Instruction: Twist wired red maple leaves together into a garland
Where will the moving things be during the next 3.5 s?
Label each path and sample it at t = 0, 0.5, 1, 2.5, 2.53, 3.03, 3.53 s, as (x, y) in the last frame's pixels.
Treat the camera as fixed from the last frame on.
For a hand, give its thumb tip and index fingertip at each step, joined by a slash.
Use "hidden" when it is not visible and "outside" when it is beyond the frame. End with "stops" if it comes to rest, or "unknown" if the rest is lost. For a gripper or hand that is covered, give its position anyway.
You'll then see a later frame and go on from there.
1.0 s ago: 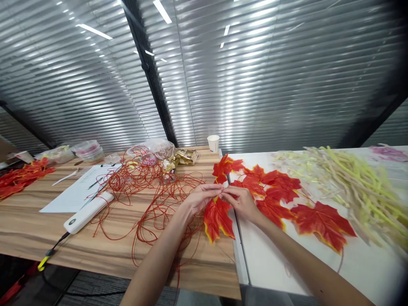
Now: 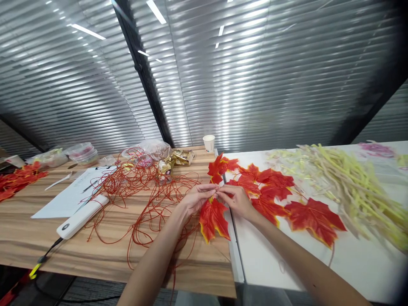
right hand: (218, 193)/(214, 197) (218, 193)/(215, 197) (218, 191)/(215, 196) (221, 193)/(217, 198) (221, 193)/(217, 198) (227, 195)/(213, 189) (220, 192)/(214, 190)

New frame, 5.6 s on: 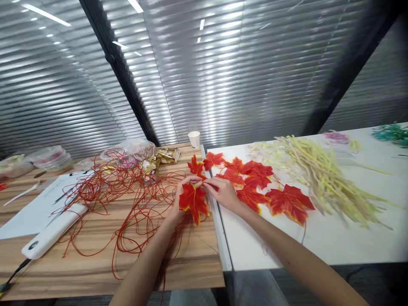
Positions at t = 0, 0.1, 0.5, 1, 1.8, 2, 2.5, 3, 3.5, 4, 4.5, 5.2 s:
red maple leaf sprig on wire: (194, 194) (194, 194) (200, 191) (203, 194) (203, 194) (201, 195) (198, 194) (198, 194) (199, 195) stops

